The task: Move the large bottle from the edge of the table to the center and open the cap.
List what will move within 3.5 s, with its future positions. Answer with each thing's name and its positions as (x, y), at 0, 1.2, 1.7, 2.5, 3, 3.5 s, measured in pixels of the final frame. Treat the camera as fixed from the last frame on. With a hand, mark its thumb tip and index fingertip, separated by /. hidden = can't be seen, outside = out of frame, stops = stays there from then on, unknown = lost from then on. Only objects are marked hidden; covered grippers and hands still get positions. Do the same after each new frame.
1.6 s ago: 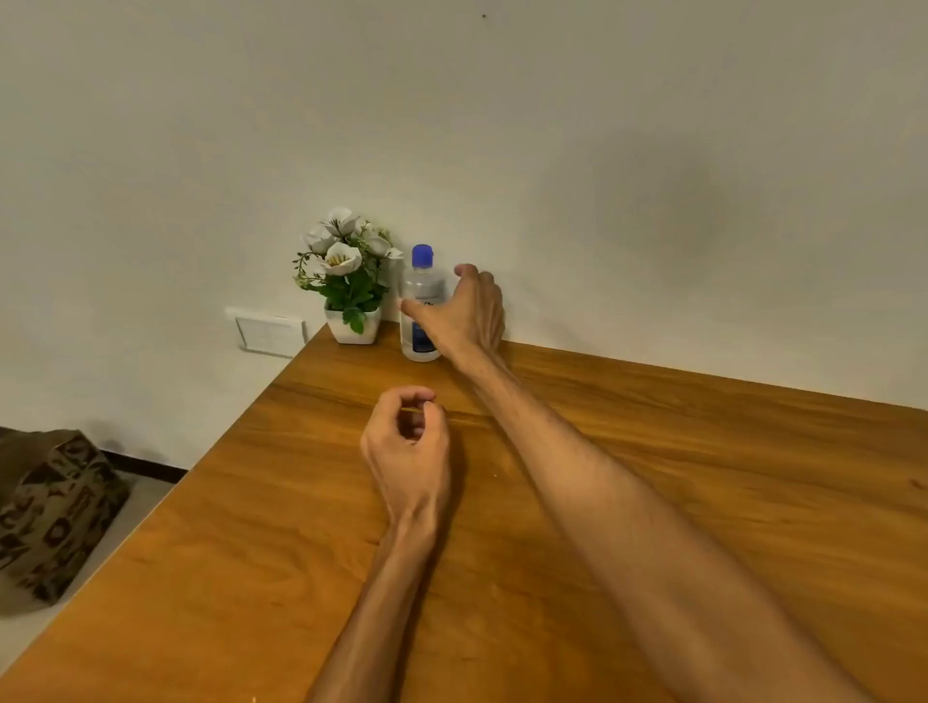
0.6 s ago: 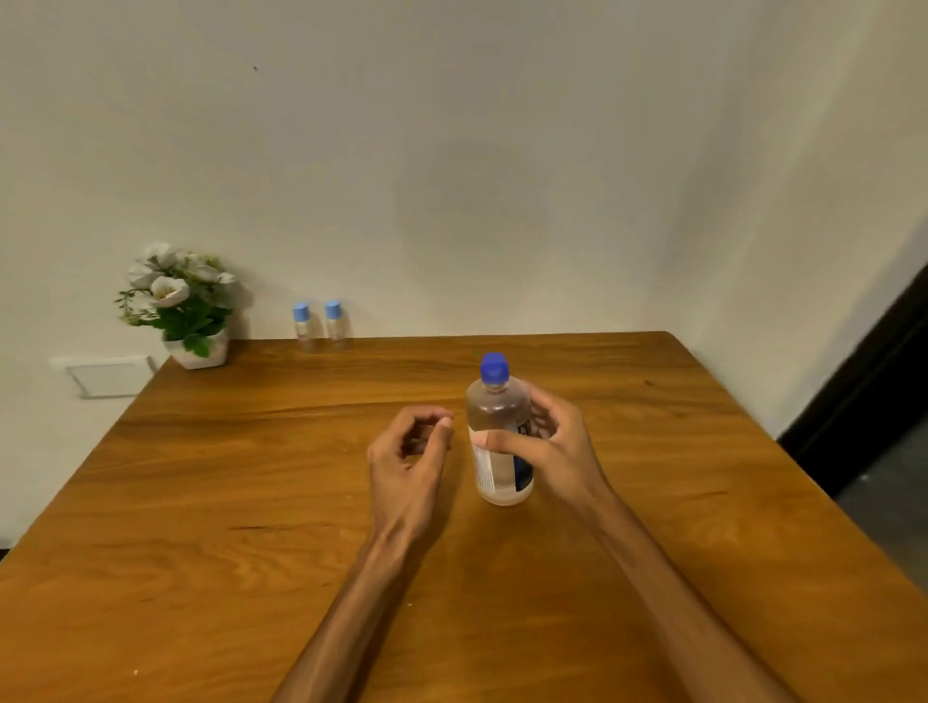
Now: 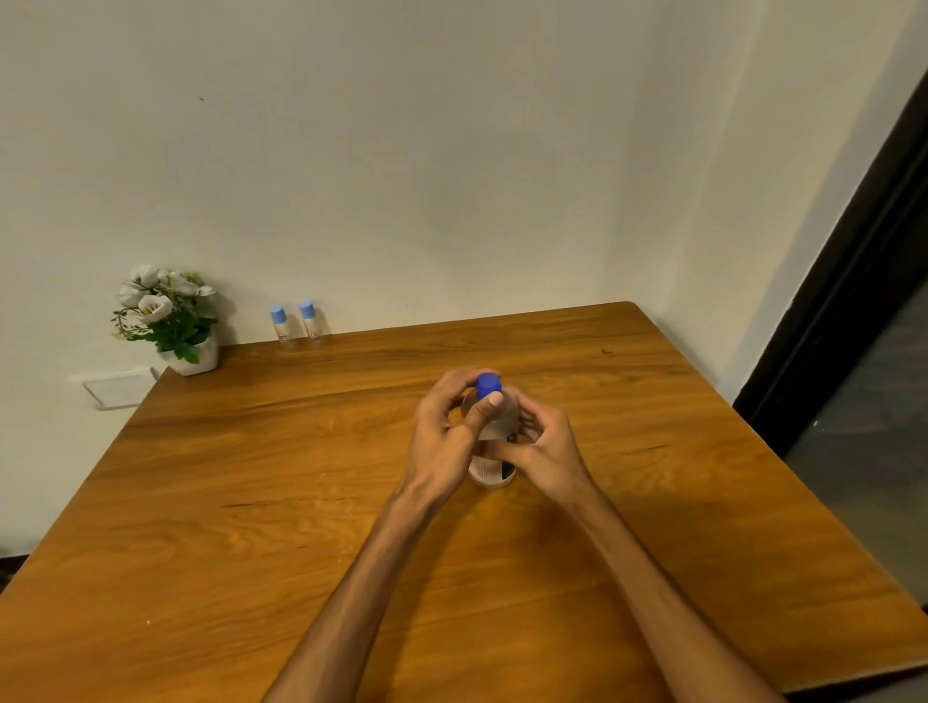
large clear bottle with blue label: (493, 439) (497, 509) (499, 503) (488, 513) (468, 509) (487, 566)
dark blue flip-top cap: (489, 386) (469, 420) (458, 433) hidden hidden (441, 493)
left hand: (493, 396)/(495, 375) (525, 418)/(511, 448) (490, 431)/(504, 466) (457, 403)/(445, 448) (396, 405)/(399, 453) (469, 473)/(454, 484)
right hand: (472, 444)/(486, 388) (478, 494)/(466, 454) (470, 505)/(480, 461) (446, 542)/(451, 483) (430, 525)/(448, 474) (439, 574)/(444, 538)

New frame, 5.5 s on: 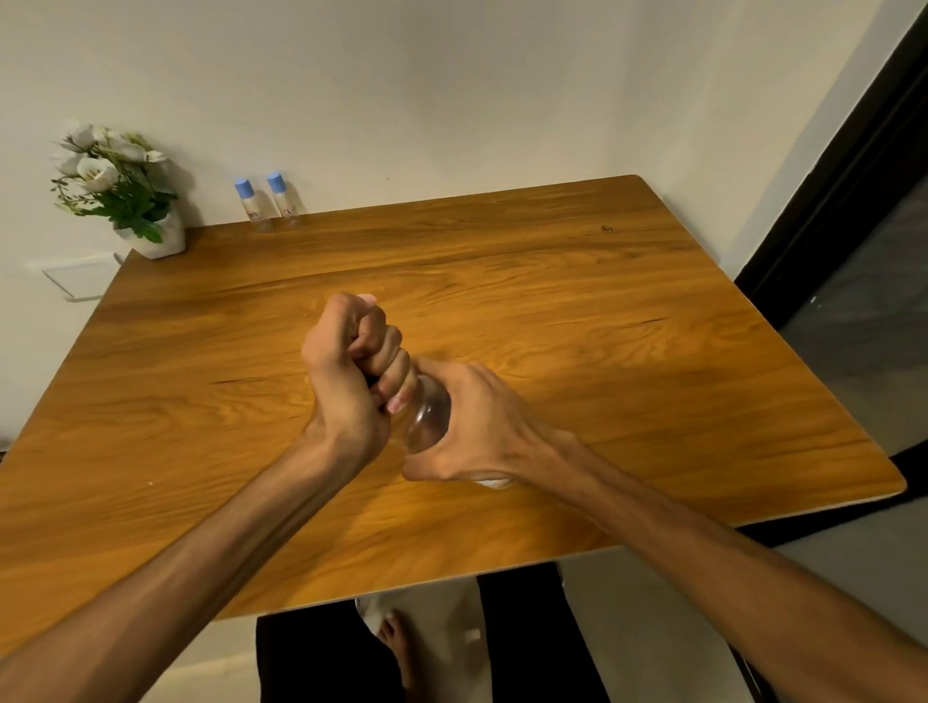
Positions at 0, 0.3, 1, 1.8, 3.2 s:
large clear bottle with blue label: (438, 422) (432, 425) (455, 505) (433, 409) (456, 388)
dark blue flip-top cap: hidden hidden hidden (399, 390) (420, 358)
left hand: (366, 300)/(349, 352) (368, 299)/(351, 352) (365, 312)/(333, 381) (331, 306)/(332, 353) (406, 373)/(415, 343)

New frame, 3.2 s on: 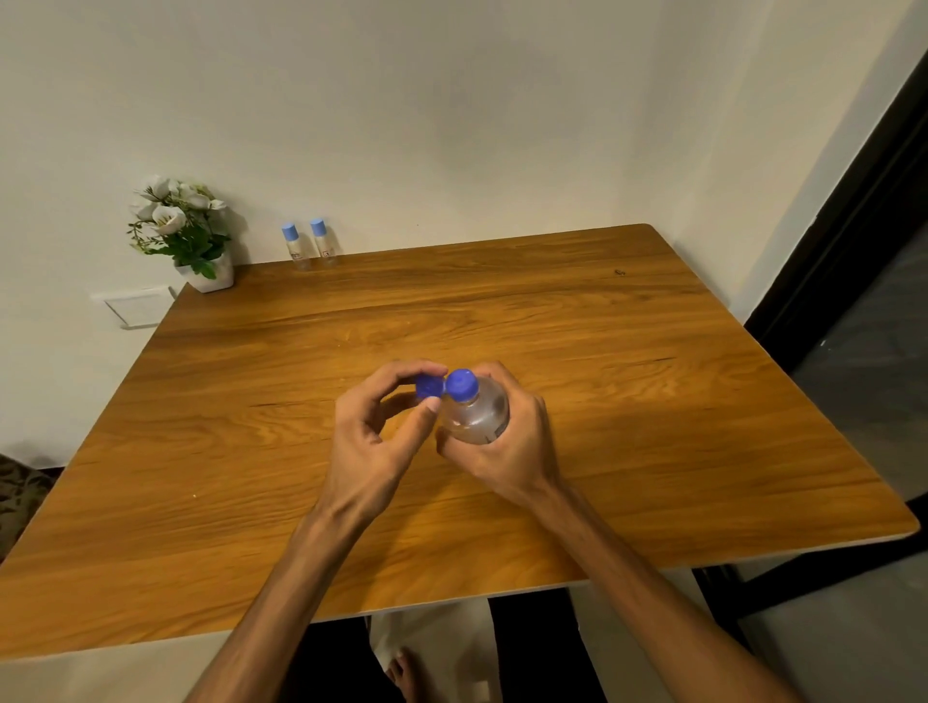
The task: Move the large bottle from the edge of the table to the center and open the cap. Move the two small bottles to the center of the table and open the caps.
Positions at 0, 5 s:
large clear bottle with blue label: (478, 415) (519, 353)
dark blue flip-top cap: (448, 386) (484, 354)
left hand: (437, 398)/(445, 372) (492, 355)/(496, 347)
right hand: (438, 428)/(461, 384) (531, 326)/(568, 289)

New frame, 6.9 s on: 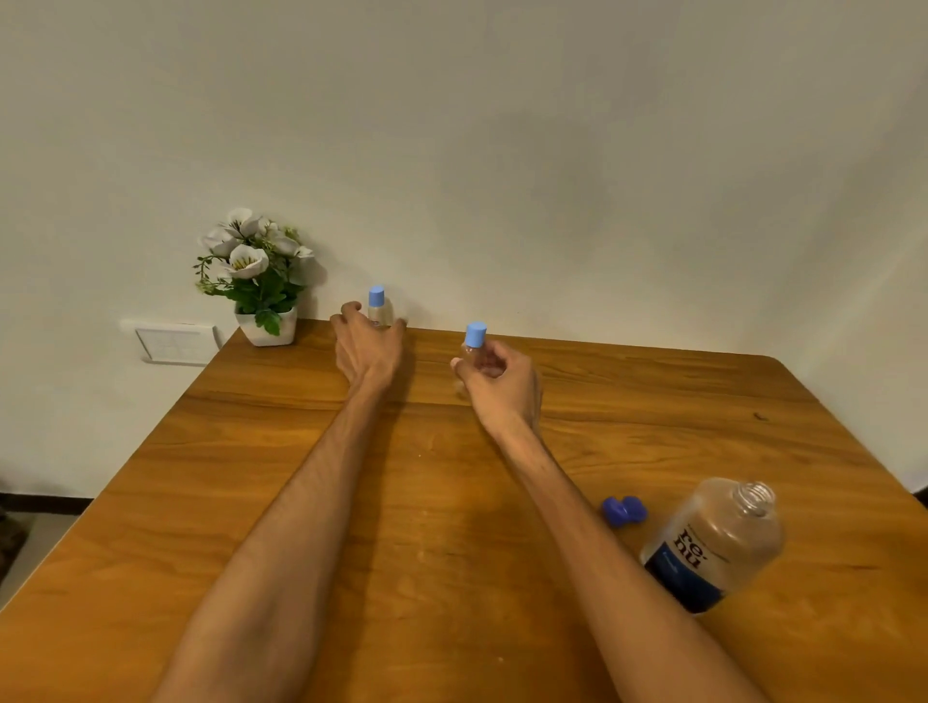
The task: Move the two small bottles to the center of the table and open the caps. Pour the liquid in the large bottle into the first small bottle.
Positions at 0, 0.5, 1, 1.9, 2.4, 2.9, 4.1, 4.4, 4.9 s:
large clear bottle with blue label: (710, 545) (710, 545) (710, 545) (710, 545) (710, 545) (710, 545) (711, 544) (724, 542) (777, 542)
small clear bottle: (474, 358) (487, 370) (603, 615) outside (684, 665) (690, 635) (661, 598) (666, 586) (712, 638)
small light blue cap: (476, 335) (491, 344) (610, 573) (685, 659) (688, 661) (616, 583) hidden hidden hidden
small clear bottle with light blue cap: (377, 309) (414, 359) (490, 533) (511, 559) stops
left hand: (402, 318)/(361, 309) (436, 368)/(430, 379) (522, 543)/(501, 538) (684, 662)/(703, 632) (697, 655)/(695, 622) (614, 581)/(592, 555) (672, 602)/(634, 557) (679, 595)/(641, 539) (717, 644)/(671, 576)
right hand: (453, 360)/(472, 345) (472, 378)/(491, 359) (568, 600)/(592, 559) (624, 696)/(613, 630) outside/(647, 625) (659, 637)/(682, 590) (678, 582)/(747, 499) (685, 590)/(740, 482) (782, 593)/(785, 466)

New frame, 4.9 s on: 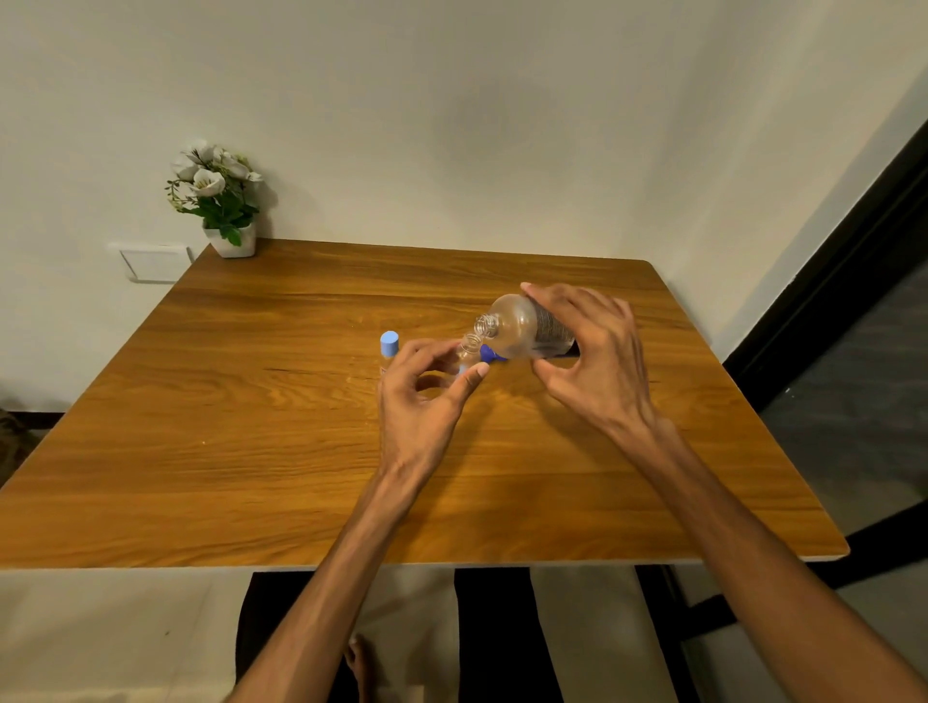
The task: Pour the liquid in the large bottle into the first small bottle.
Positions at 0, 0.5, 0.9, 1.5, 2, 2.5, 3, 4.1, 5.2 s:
large clear bottle with blue label: (535, 328) (534, 322) (531, 319) (532, 313) (533, 309) stops
right hand: (538, 357)/(538, 282) (547, 347)/(537, 276) (547, 344)/(530, 273) (551, 337)/(529, 266) (552, 331)/(530, 263) (551, 331)/(528, 262) (553, 329)/(529, 261) stops

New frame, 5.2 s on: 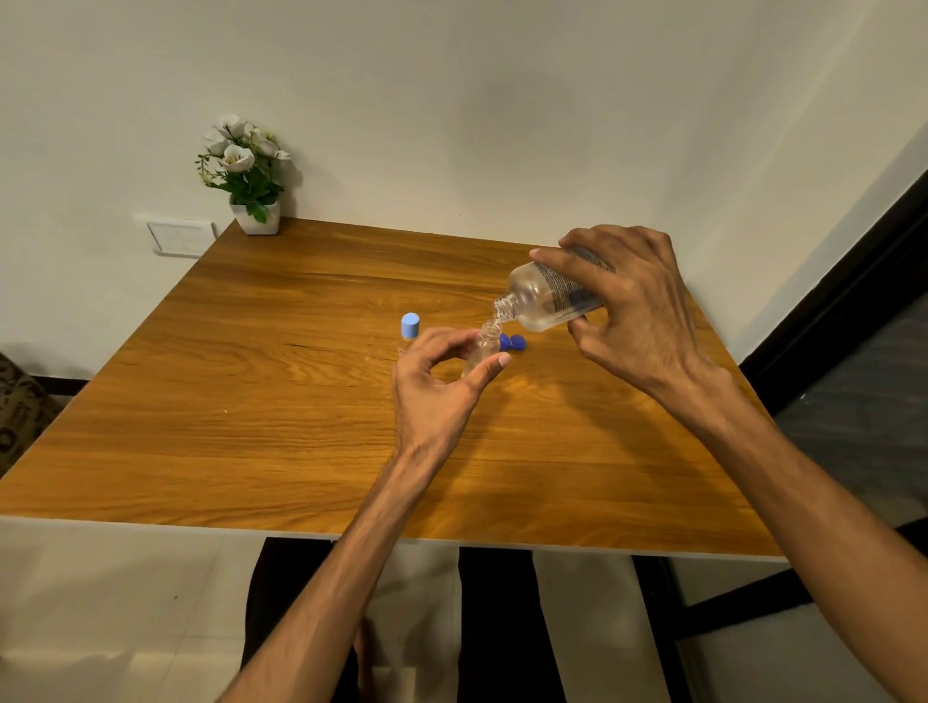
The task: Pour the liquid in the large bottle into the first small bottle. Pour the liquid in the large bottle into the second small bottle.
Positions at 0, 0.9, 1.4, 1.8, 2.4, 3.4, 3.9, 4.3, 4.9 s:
large clear bottle with blue label: (558, 291) (556, 292) (555, 294) (554, 294) (550, 296) (559, 345) (566, 348) (564, 361) (567, 361)
small clear bottle: (484, 346) (483, 346) (483, 346) (483, 346) (483, 345) (505, 358) stops
small clear bottle with light blue cap: (409, 335) (409, 335) (409, 335) (409, 335) (409, 335) (409, 335) (409, 335) (409, 335) (439, 369)
left hand: (502, 359)/(479, 335) (499, 357)/(477, 334) (501, 358)/(481, 333) (502, 357)/(481, 333) (498, 356)/(476, 333) (523, 366)/(499, 347) (526, 369)/(498, 338) (424, 349)/(402, 328) (438, 351)/(433, 338)
right hand: (576, 311)/(553, 246) (572, 311)/(551, 246) (572, 313)/(551, 248) (570, 312)/(549, 248) (566, 317)/(545, 250) (531, 364)/(572, 314) (539, 368)/(581, 317) (535, 380)/(576, 332) (538, 421)/(548, 405)

